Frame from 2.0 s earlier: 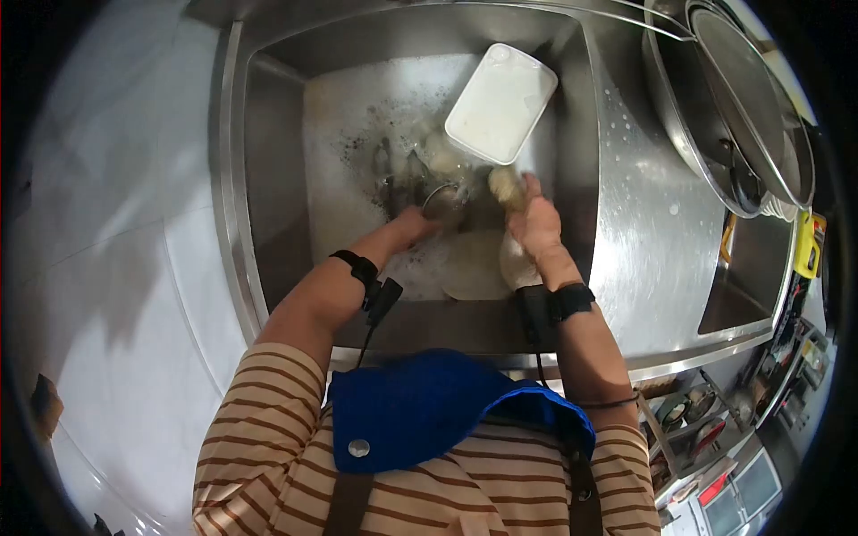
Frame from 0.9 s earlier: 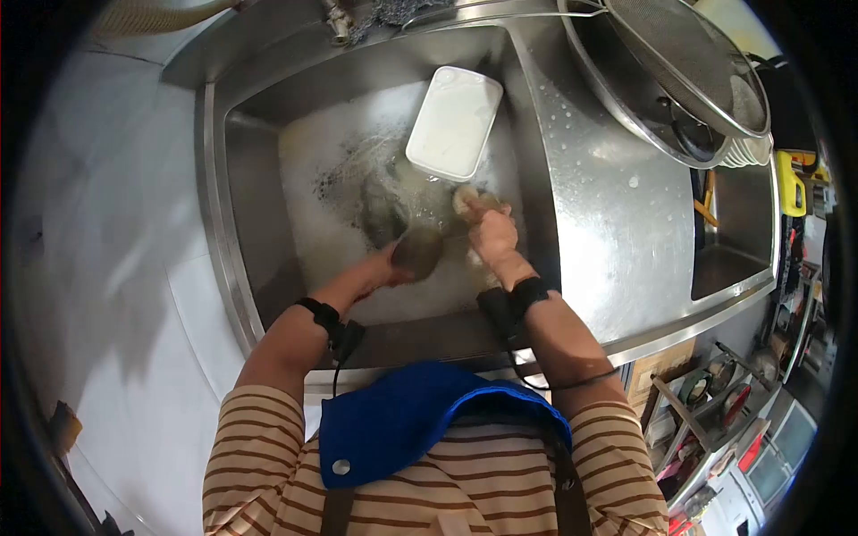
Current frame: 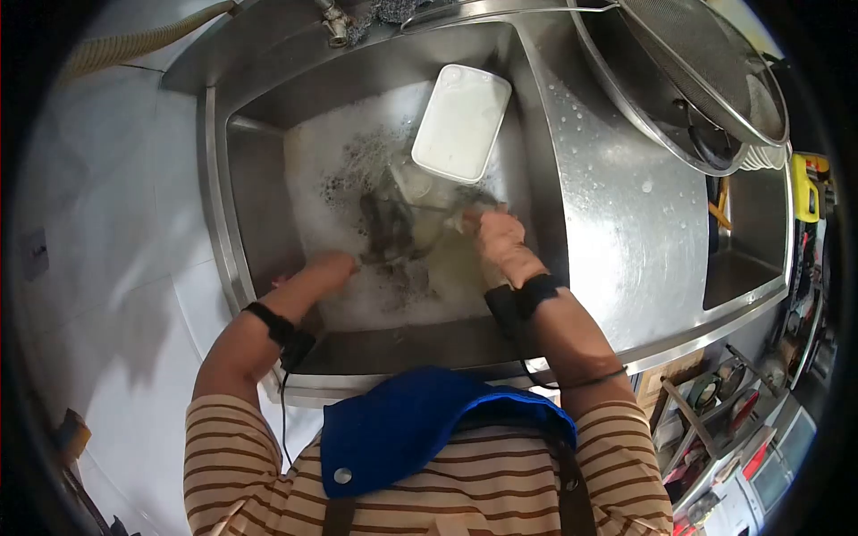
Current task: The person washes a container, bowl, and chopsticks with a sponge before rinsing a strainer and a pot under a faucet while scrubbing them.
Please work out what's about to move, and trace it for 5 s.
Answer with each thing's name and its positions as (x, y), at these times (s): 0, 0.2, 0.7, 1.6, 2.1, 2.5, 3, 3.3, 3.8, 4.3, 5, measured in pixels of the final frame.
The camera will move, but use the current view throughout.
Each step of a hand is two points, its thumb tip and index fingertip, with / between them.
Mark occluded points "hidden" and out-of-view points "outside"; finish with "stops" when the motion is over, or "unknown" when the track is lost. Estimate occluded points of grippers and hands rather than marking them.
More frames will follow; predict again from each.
beige loofah sponge: (475, 228) (454, 216) (453, 208) (434, 209) (447, 216) (442, 214) (465, 231) (497, 246) (472, 216) (450, 224) (471, 218)
small red-handled strainer: (386, 241) (403, 244) (428, 238) (426, 244) (419, 229) (430, 239) (445, 237) (419, 212) (396, 218) (430, 261) (419, 247)
left hand: (346, 277)/(345, 276) (369, 272)/(367, 269) (409, 251)/(411, 261) (398, 287)/(399, 297) (376, 281)/(386, 285) (393, 298)/(401, 303) (429, 238)/(436, 263) (373, 270)/(369, 282) (357, 298)/(353, 314) (370, 314)/(362, 322) (395, 272)/(388, 271)
right hand: (477, 238)/(465, 219) (466, 238)/(448, 213) (440, 235)/(442, 226) (450, 225)/(448, 200) (456, 234)/(448, 211) (445, 228)/(444, 217) (474, 240)/(465, 223) (502, 233)/(490, 203) (474, 241)/(462, 221) (450, 233)/(448, 223) (448, 234)/(447, 225)

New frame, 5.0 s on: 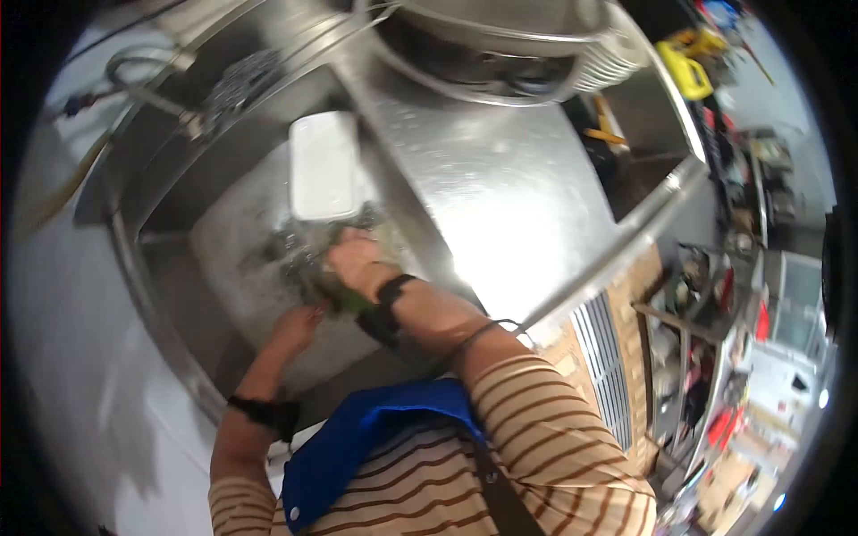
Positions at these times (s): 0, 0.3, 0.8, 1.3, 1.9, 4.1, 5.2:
beige loofah sponge: (365, 244) (406, 223) (545, 213) (429, 198) (557, 207) (549, 198) (253, 253)
small red-handled strainer: (332, 288) (325, 220) (429, 177) (422, 163) (442, 155) (609, 142) (609, 142)
large wire mesh strainer: (507, 19) (507, 19) (507, 19) (507, 19) (507, 19) (312, 247) (260, 251)
left hand: (320, 317)/(315, 319) (282, 326)/(290, 351) (386, 278)/(376, 309) (387, 275)/(378, 302) (424, 288)/(410, 290) (265, 385)/(256, 381) (288, 359)/(269, 351)
right hand: (350, 266)/(347, 259) (420, 215)/(407, 176) (564, 217)/(574, 173) (443, 237)/(419, 209) (583, 197)/(584, 170) (554, 230)/(553, 199) (276, 265)/(249, 251)

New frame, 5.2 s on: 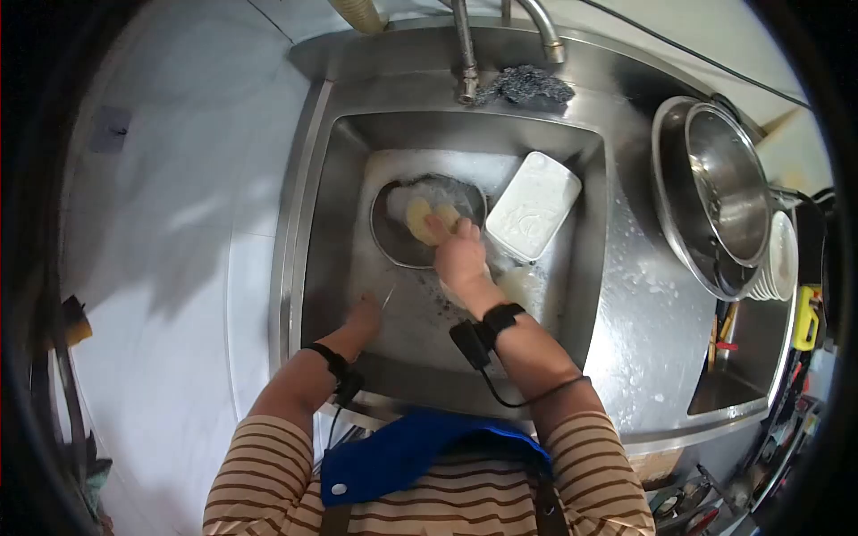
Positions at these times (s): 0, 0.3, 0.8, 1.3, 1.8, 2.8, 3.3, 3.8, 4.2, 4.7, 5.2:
beige loofah sponge: (434, 225) (440, 228) (392, 245) (458, 189) (468, 202) (395, 269) (529, 231) (421, 233) (446, 253) (478, 227) (444, 203)
large wire mesh strainer: (426, 222) (430, 224) (434, 219) (427, 228) (426, 227) (442, 242) (422, 249) (425, 260) (402, 251) (425, 253) (430, 271)
left hand: (373, 320)/(362, 300) (376, 311)/(369, 293) (386, 323)/(380, 302) (365, 323)/(359, 305) (370, 327)/(358, 301) (352, 341)/(346, 313) (342, 362)/(343, 343) (375, 363)/(388, 359) (353, 363)/(368, 360) (336, 377)/(342, 376) (345, 364)/(336, 368)
right hand: (446, 250)/(433, 221) (455, 234)/(459, 228) (396, 242)/(393, 231) (456, 184)/(462, 170) (459, 215)/(468, 209) (408, 291)/(397, 266) (546, 244)/(543, 200) (434, 264)/(433, 251) (447, 273)/(450, 270) (487, 209)/(477, 190) (442, 241)/(430, 213)

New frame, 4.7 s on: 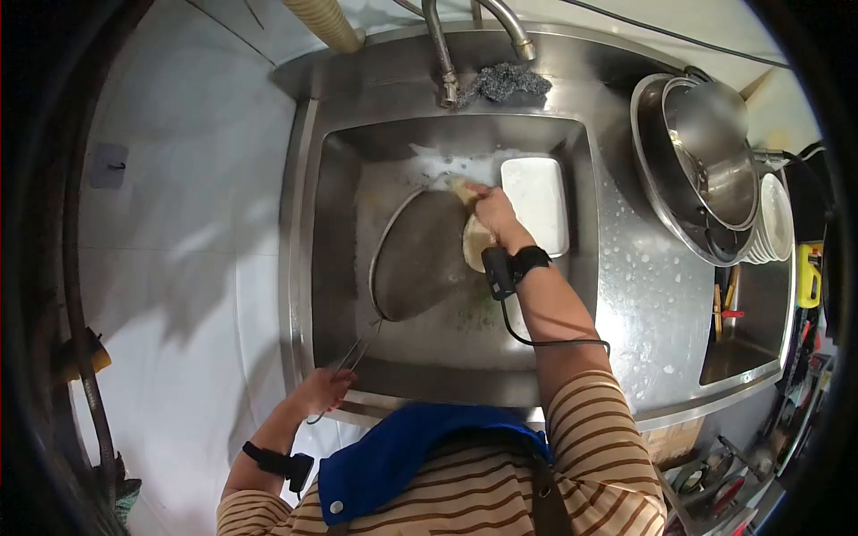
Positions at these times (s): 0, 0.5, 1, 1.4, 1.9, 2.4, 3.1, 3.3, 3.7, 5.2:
beige loofah sponge: (473, 225) (438, 205) (481, 270) (523, 256) (551, 281) (574, 300) (664, 290) (670, 296) stops
large wire mesh strainer: (425, 255) (432, 268) (379, 220) (436, 235) (400, 224) (365, 284) (418, 305) (539, 265) (788, 376) (775, 308)
left hand: (351, 384)/(356, 383) (359, 370)/(350, 375) (358, 350)/(365, 356) (359, 333)/(354, 310) (342, 370)/(342, 368) (364, 397)/(374, 406) (441, 437)/(446, 439) (489, 469)/(486, 457) (714, 440)/(730, 407) (806, 243)/(804, 232)
right hand: (480, 206)/(468, 189) (440, 241)/(425, 216) (482, 274)/(479, 245) (533, 261)/(534, 227) (563, 286)/(569, 254) (593, 314)/(602, 282) (682, 363)/(693, 339) (659, 404)/(658, 380) (770, 386)/(756, 354) (779, 352)/(779, 348)

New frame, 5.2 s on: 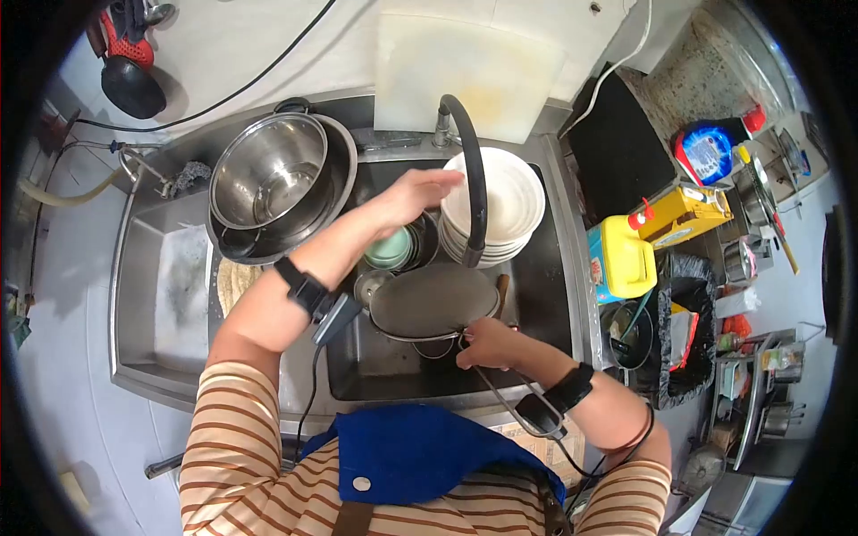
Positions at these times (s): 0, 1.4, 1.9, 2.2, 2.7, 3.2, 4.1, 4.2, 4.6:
large wire mesh strainer: (434, 303) (447, 325) (447, 325) (448, 311) (448, 314) (471, 323) (380, 263) (367, 251) (322, 227)
left hand: (451, 192)/(465, 181) (442, 251)/(460, 260) (477, 250)/(489, 255) (426, 288)/(425, 287) (391, 280)/(389, 288) (409, 271)/(418, 282) (290, 227)/(315, 238) (273, 219)/(299, 227) (211, 197)/(240, 196)
right hand: (465, 364)/(480, 359) (466, 252)/(455, 255) (469, 301)/(484, 289) (466, 380)/(486, 359) (543, 380)/(538, 350) (578, 379)/(579, 371) (492, 311)/(494, 295) (467, 295)/(471, 279) (440, 282)/(452, 258)

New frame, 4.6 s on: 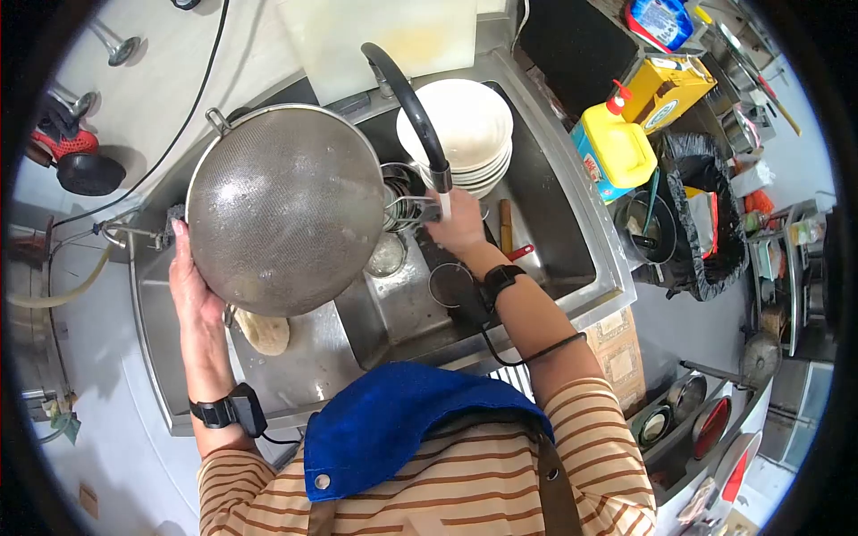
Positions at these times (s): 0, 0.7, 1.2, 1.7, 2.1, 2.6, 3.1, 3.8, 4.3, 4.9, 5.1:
large wire mesh strainer: (286, 210) (362, 212) (486, 201) (504, 241) (462, 258) (434, 205) (381, 169) (501, 206) (477, 237) (504, 240) (513, 297)
left hand: (174, 225)/(203, 214) (266, 205)/(300, 203) (403, 187)/(430, 191) (427, 220)/(452, 233) (390, 231)/(414, 239) (357, 202)/(348, 198) (332, 213)/(337, 217) (421, 232)/(455, 241) (416, 236)/(434, 246) (438, 246)/(449, 242) (426, 241)/(433, 236)
right hand: (428, 224)/(430, 196) (511, 227)/(507, 211) (609, 255)/(612, 246) (633, 259)/(632, 254) (586, 229)/(583, 226) (570, 224)/(569, 217) (508, 204)/(514, 200) (629, 267)/(634, 258) (614, 241)/(599, 223) (644, 256)/(616, 236) (615, 303)/(598, 290)

